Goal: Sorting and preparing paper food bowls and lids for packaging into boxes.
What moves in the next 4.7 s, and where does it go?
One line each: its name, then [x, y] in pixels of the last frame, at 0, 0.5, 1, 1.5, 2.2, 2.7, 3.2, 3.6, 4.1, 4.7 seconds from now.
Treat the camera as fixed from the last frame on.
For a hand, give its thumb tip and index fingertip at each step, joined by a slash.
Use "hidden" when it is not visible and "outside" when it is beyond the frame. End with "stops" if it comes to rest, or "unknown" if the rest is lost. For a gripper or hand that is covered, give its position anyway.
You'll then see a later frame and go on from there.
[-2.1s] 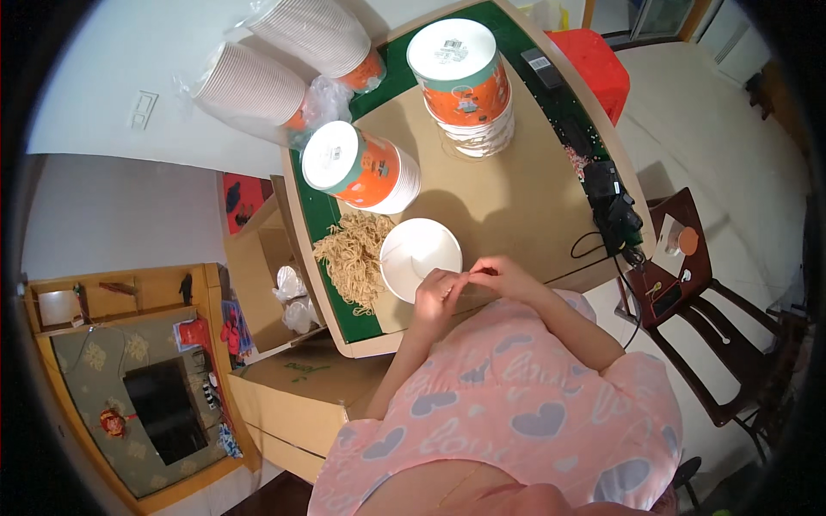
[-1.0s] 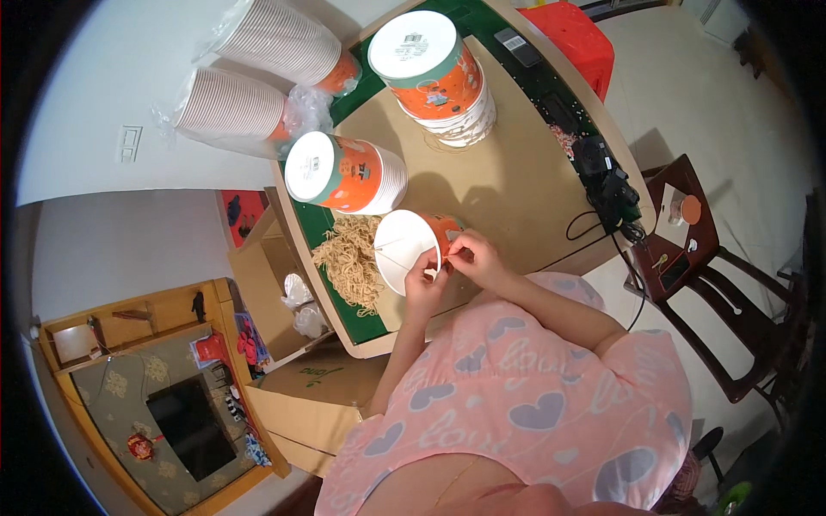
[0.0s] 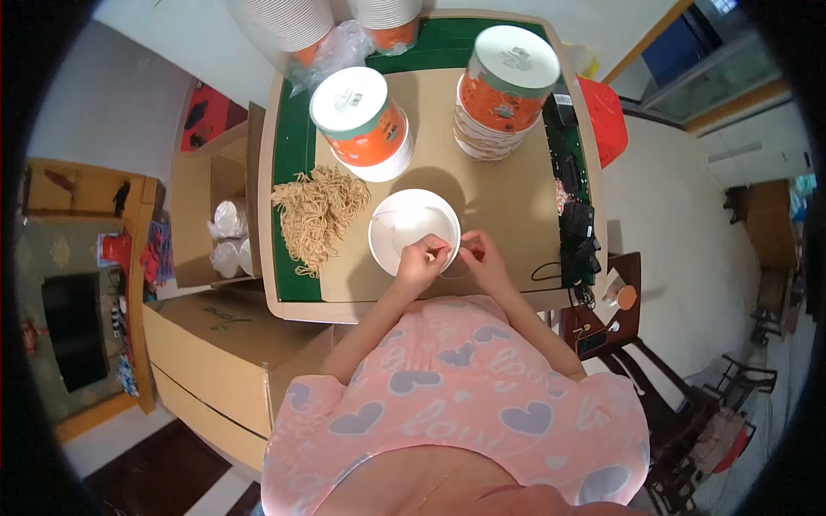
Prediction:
piece of tan twine: [452, 255] [443, 256] [452, 256] [456, 259] [451, 264] [436, 261] [450, 258] [452, 259] [447, 262] [445, 264]
left hand: [444, 251]/[446, 248] [437, 256]/[440, 255] [446, 257]/[448, 252] [450, 248]/[452, 264] [445, 257]/[450, 273] [443, 245]/[438, 262] [446, 257]/[446, 258] [450, 267]/[448, 265] [443, 270]/[445, 266] [440, 265]/[439, 263]
right hand: [460, 249]/[464, 241] [450, 261]/[449, 242] [460, 261]/[461, 248] [469, 261]/[469, 259] [461, 266]/[460, 262] [442, 268]/[442, 266] [456, 266]/[455, 262] [457, 259]/[465, 250] [450, 267]/[458, 240] [451, 268]/[456, 242]

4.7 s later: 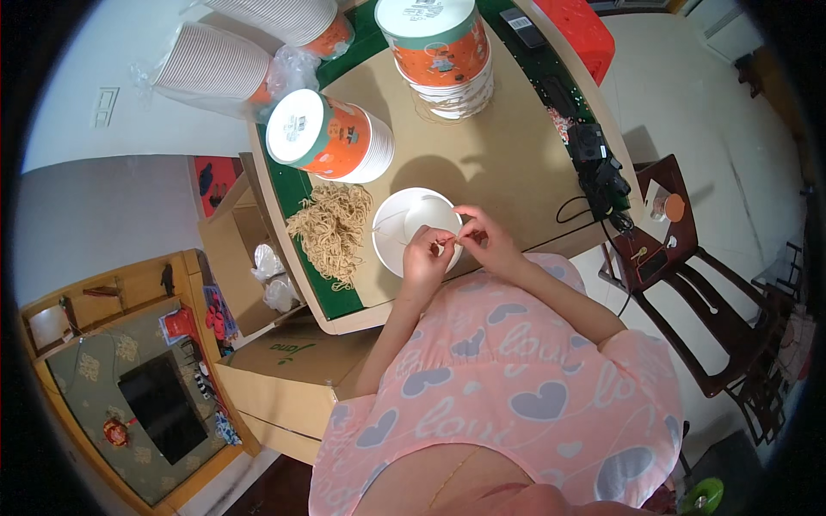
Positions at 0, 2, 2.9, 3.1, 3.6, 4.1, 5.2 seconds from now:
orange and green paper bucket: [417, 232] [417, 232] [417, 232] [417, 232] [417, 232] [417, 232] [419, 250]
piece of tan twine: [454, 239] [448, 241] [442, 243] [441, 244] stops
left hand: [451, 241]/[449, 240] [445, 246]/[443, 236] [440, 251]/[439, 244] [437, 253]/[435, 244] [439, 250]/[437, 246] [430, 244]/[431, 246] [425, 258]/[427, 255]
right hand: [462, 241]/[457, 213] [458, 244]/[451, 227] [450, 245]/[448, 236] [450, 246]/[452, 241] [449, 248]/[449, 243] [450, 244]/[449, 240] [460, 246]/[460, 236]

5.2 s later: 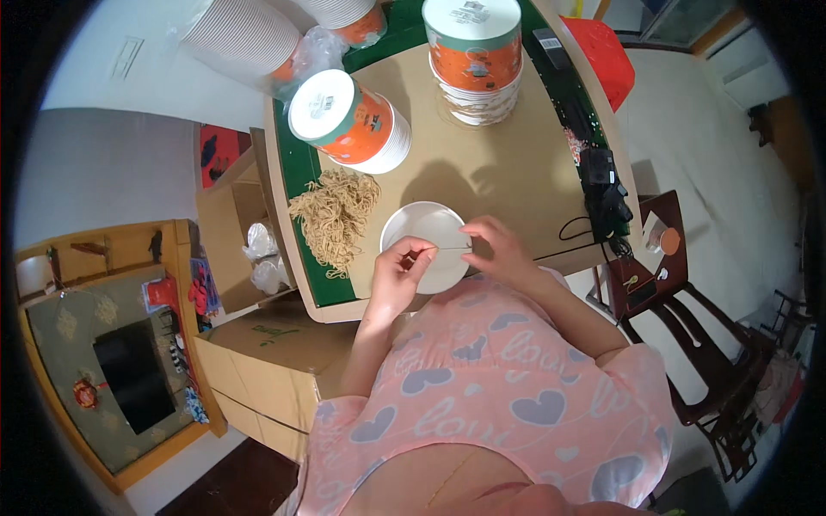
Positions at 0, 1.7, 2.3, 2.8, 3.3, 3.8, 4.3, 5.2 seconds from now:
orange and green paper bucket: [427, 246] [487, 17] [471, 33] stops
orange and green paper bucket: [339, 116] [339, 116] [339, 116] [335, 118] [333, 104] [348, 122] [430, 238] [426, 217]
left hand: [432, 255]/[434, 252] [457, 55]/[440, 10] [441, 175]/[440, 151] [380, 157]/[389, 157] [387, 142]/[389, 141] [350, 183]/[366, 171] [390, 240]/[421, 240] [355, 209]/[353, 206]
right hand: [466, 248]/[467, 238] outside [403, 99]/[388, 83] [362, 118]/[359, 109] [358, 104]/[354, 96] [426, 82]/[422, 72] [476, 190]/[470, 185] [496, 182]/[495, 164]

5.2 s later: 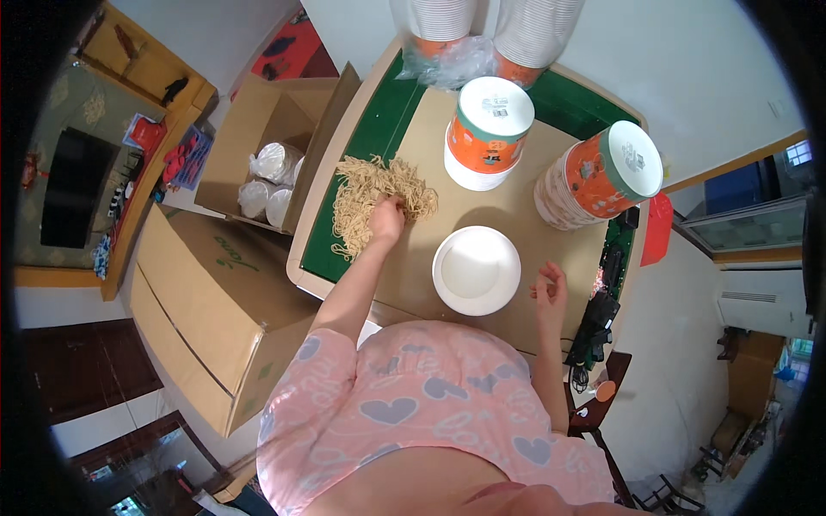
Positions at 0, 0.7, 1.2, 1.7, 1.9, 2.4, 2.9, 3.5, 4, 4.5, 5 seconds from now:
piece of tan twine: hidden [332, 157] [456, 305] [461, 308] [466, 315] [474, 317] [426, 297] [464, 318] [475, 314] [478, 324] [493, 334]
left hand: [399, 208]/[398, 204] [314, 133]/[313, 135] [444, 297]/[445, 294] [454, 305]/[454, 300] [460, 312]/[460, 308] [468, 323]/[468, 320] [401, 291]/[401, 288] [454, 333]/[456, 330] [462, 318]/[461, 315] [454, 345]/[451, 340] [466, 331]/[468, 321]
right hand: [540, 277]/[547, 263] [539, 285]/[547, 268] [477, 316]/[479, 301] [469, 315]/[474, 310] [472, 312]/[478, 306] [479, 309]/[486, 306] [527, 321]/[525, 320] [477, 309]/[470, 310] [486, 318]/[484, 317] [499, 303]/[488, 301] [529, 304]/[516, 303]

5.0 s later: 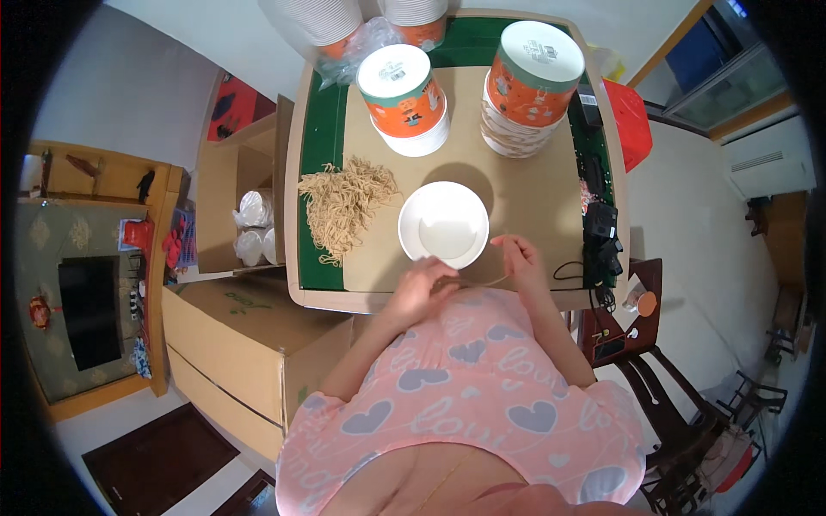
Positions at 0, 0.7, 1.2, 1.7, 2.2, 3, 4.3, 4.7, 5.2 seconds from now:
orange and green paper bucket: [443, 226] [431, 221] [434, 218] [443, 216] [440, 221] [439, 218] [424, 240] stops
piece of tan twine: [483, 283] [443, 239] [441, 207] [453, 210] [455, 223] [453, 226] [466, 242] [465, 237] [474, 249]
left hand: [453, 288]/[452, 279] [430, 239]/[433, 233] [429, 237]/[427, 225] [438, 233]/[438, 224] [443, 236]/[446, 220] [446, 233]/[450, 221] [464, 243]/[464, 244] [462, 237]/[465, 237] [466, 242]/[467, 251]
right hand: [507, 240]/[494, 243] [451, 244]/[450, 243] [447, 211]/[445, 208] [465, 217]/[465, 211] [463, 228]/[464, 224] [468, 230]/[470, 227] [471, 249]/[468, 225] [471, 246]/[471, 228] [483, 251]/[485, 248]

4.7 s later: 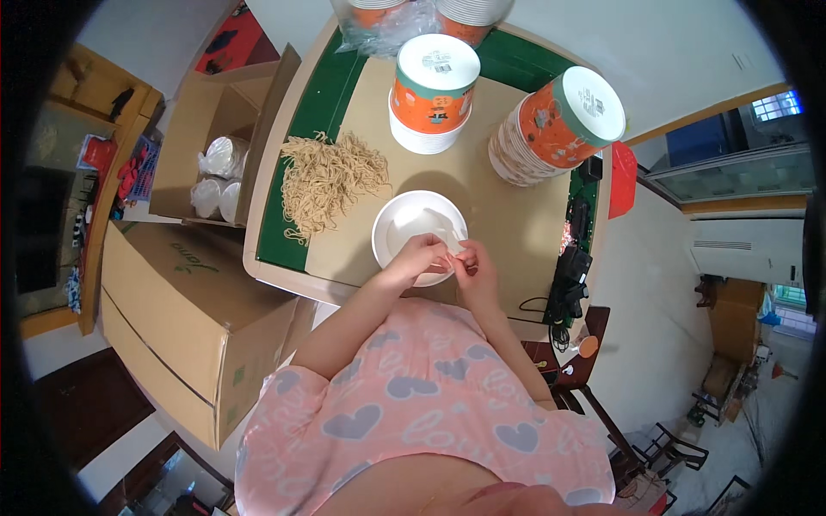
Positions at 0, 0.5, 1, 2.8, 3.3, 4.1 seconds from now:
piece of tan twine: [449, 250] [454, 264] [444, 270] stops
left hand: [446, 249]/[448, 249] [448, 255]/[446, 264] [454, 260]/[453, 267] [440, 274]/[440, 270] stops
right hand: [453, 260]/[458, 243] [464, 269]/[467, 266] [448, 279]/[452, 274] [451, 275]/[459, 254] [452, 275]/[465, 249] [451, 275]/[458, 255]

